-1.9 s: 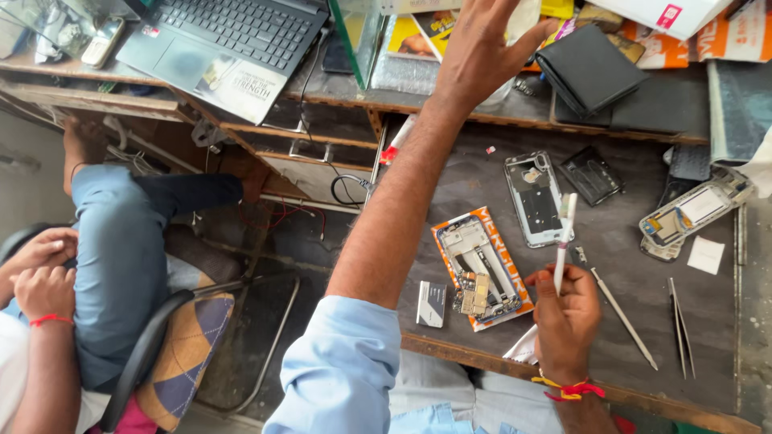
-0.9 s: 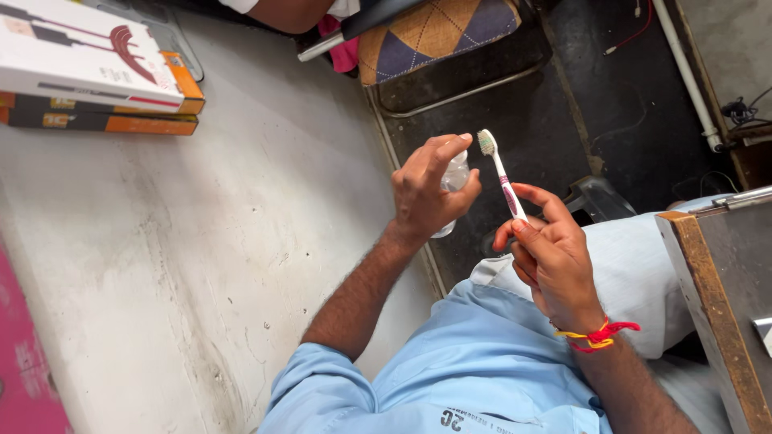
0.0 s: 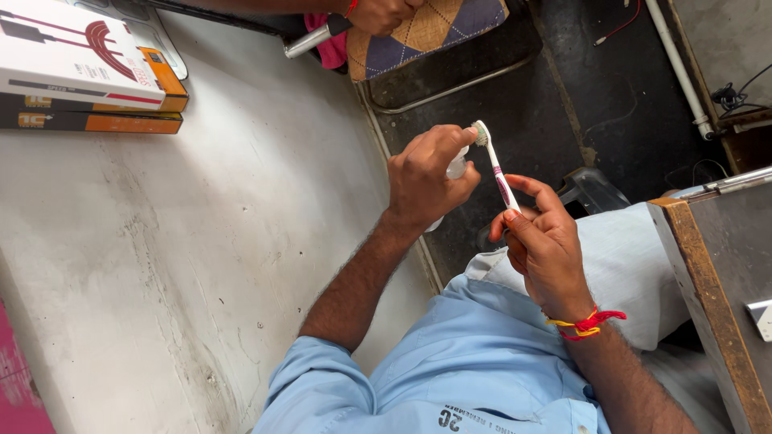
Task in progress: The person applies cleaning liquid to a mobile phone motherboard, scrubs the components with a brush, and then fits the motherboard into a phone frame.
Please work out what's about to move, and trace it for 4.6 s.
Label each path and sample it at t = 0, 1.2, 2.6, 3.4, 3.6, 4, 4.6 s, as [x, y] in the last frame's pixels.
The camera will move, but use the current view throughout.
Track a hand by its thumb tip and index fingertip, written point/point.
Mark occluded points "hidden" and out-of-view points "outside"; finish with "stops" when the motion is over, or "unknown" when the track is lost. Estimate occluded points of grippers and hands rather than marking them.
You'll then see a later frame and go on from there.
white and purple toothbrush: [502, 183] [503, 183] hidden hidden hidden [454, 178] [498, 190]
right hand: [511, 209]/[503, 178] [513, 211]/[507, 181] [460, 213]/[451, 205] [469, 207]/[458, 206] [471, 207]/[459, 208] [452, 201]/[445, 204] [495, 212]/[488, 182]

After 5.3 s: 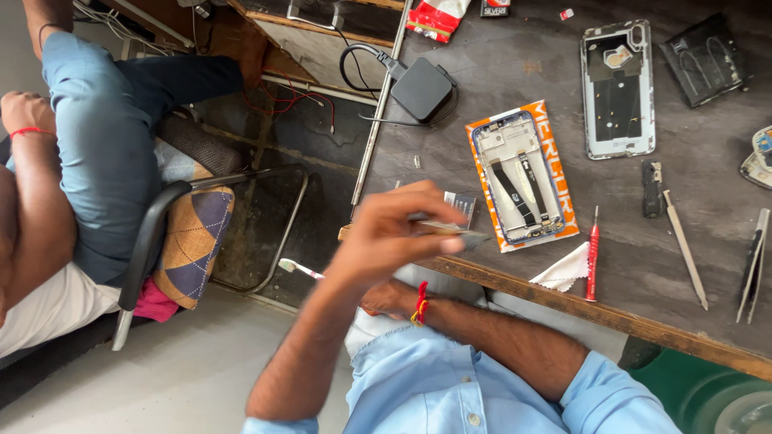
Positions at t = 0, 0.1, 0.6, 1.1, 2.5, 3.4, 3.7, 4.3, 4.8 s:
white and purple toothbrush: [323, 278] [296, 271] [353, 274] [335, 293] [340, 273] [356, 279] [367, 264] [361, 286] [371, 233]
phone motherboard: [449, 229] [360, 241] [247, 300] [278, 284] [285, 293] [277, 281] [279, 280] [285, 269] [293, 281]
left hand: [444, 248]/[446, 228] [363, 253]/[357, 240] [201, 319]/[228, 280] [239, 283]/[267, 256] [243, 281]/[281, 248] [240, 274]/[273, 248] [242, 272]/[272, 247] [251, 262]/[277, 239] [254, 265]/[288, 242]
right hand: [344, 297]/[341, 282] [341, 291]/[339, 278] [367, 294]/[357, 272] [362, 312]/[333, 301] [371, 298]/[334, 290] [397, 293]/[364, 285] [401, 286]/[376, 284] [399, 300]/[370, 292] [370, 269]/[380, 252]

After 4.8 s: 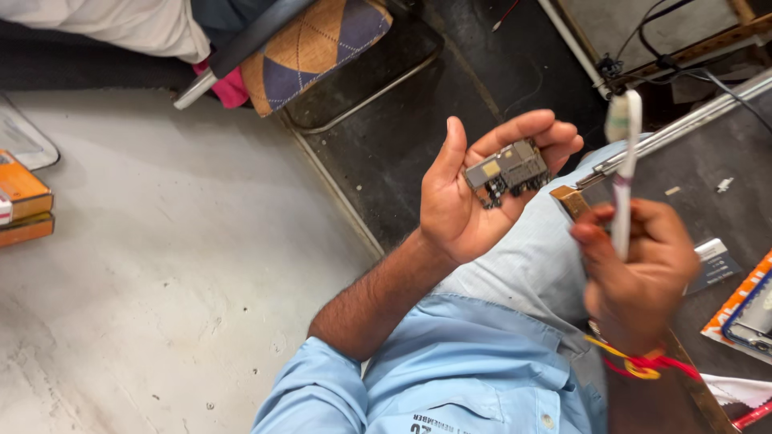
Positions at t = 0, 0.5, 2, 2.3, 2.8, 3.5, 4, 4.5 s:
white and purple toothbrush: [624, 187] [494, 235] [536, 242] [535, 240] [546, 228] [537, 241] [566, 225] [552, 229]
phone motherboard: [507, 171] [507, 183] [516, 169] [514, 170] [529, 176] [528, 183] [534, 190] [523, 185]
left hand: [446, 114]/[540, 124] [424, 144]/[516, 121] [463, 123]/[550, 144] [465, 120]/[547, 144] [472, 124]/[571, 144] [467, 134]/[581, 137] [474, 142]/[587, 142] [458, 129]/[574, 133]
right hand: [584, 221]/[605, 211] [507, 210]/[522, 207] [554, 281]/[544, 258] [553, 279]/[544, 255] [553, 271]/[546, 243] [558, 282]/[550, 245] [561, 278]/[558, 242] [572, 267]/[579, 233]

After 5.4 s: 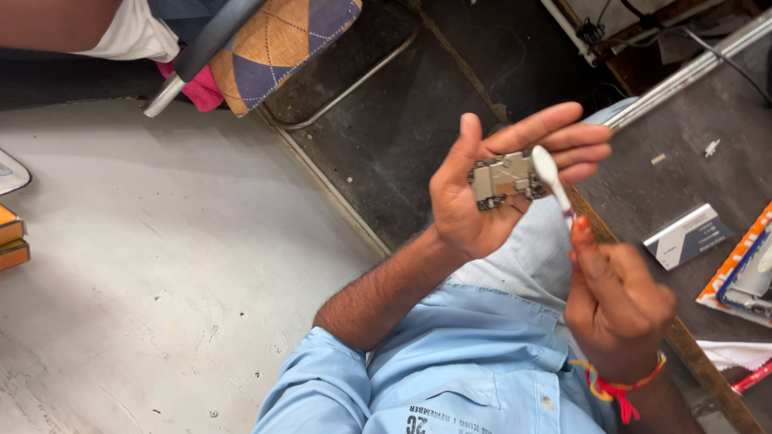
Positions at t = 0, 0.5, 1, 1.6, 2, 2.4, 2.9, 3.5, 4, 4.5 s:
white and purple toothbrush: [567, 211] [569, 223] [586, 222] [593, 222] [552, 219] [539, 224] [588, 235] [545, 230] [608, 227] [578, 215]
phone motherboard: [508, 178] [506, 178] [514, 180] [525, 179] [528, 179] [530, 177] [499, 165] [501, 163] [505, 174] [524, 187]
left hand: [456, 114]/[556, 123] [461, 112]/[559, 122] [481, 109]/[582, 130] [490, 101]/[597, 124] [472, 109]/[591, 127] [462, 130]/[587, 124] [428, 106]/[544, 113] [438, 105]/[539, 108] [451, 115]/[542, 129] [474, 126]/[567, 156]
right hand: [580, 251]/[576, 223] [583, 255]/[580, 220] [597, 245]/[593, 223] [598, 255]/[594, 230] [569, 260]/[559, 232] [566, 266]/[559, 238] [599, 267]/[610, 241] [551, 268]/[550, 241] [562, 236]/[622, 216] [558, 206]/[592, 194]

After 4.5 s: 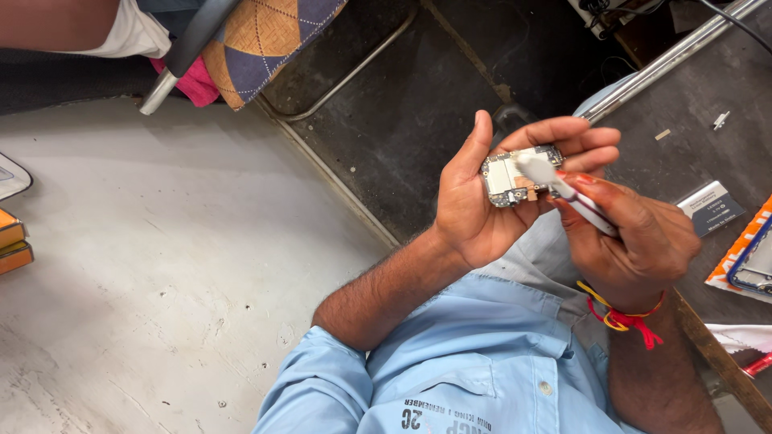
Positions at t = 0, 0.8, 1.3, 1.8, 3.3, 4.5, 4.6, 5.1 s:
white and purple toothbrush: [577, 201] [593, 197] [541, 198] [561, 187] [580, 199] outside outside outside
phone motherboard: [521, 175] [517, 158] [518, 151] [522, 153] [541, 130] [735, 222] outside outside
left hand: [469, 115]/[564, 142] [461, 107]/[549, 126] [459, 101]/[549, 120] [468, 100]/[560, 118] [475, 71]/[591, 85] [713, 130]/outside outside outside
right hand: [556, 193]/[590, 180] [602, 225]/[613, 203] [565, 238]/[561, 214] [575, 224]/[572, 211] [609, 240]/[609, 221] outside outside outside

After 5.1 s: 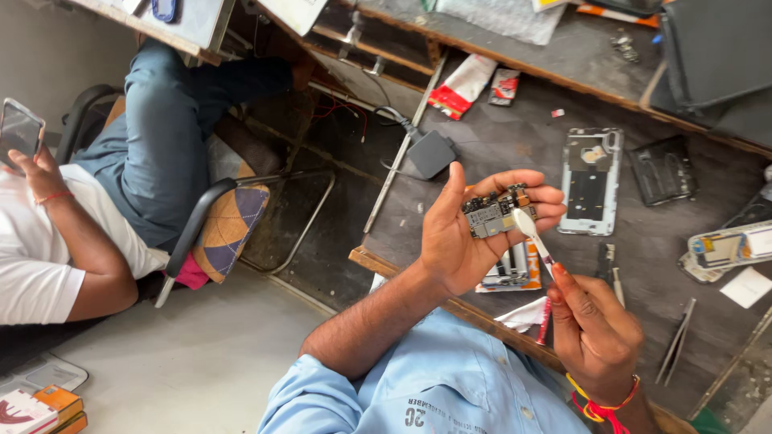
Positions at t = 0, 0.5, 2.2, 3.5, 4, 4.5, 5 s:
white and purple toothbrush: [546, 259] [472, 242] hidden hidden hidden hidden hidden
phone motherboard: [498, 211] [449, 207] [332, 203] [334, 175] [330, 166] stops
left hand: [453, 161]/[536, 182] [406, 165]/[480, 178] [288, 191]/[329, 171] [189, 231]/[201, 202] [169, 193]/[180, 195] unknown
right hand: [552, 288]/[557, 266] [488, 277]/[474, 258] [536, 156]/[534, 151] [341, 129]/[310, 166] [338, 121]/[306, 159] [345, 113]/[308, 152] [343, 115]/[306, 155]

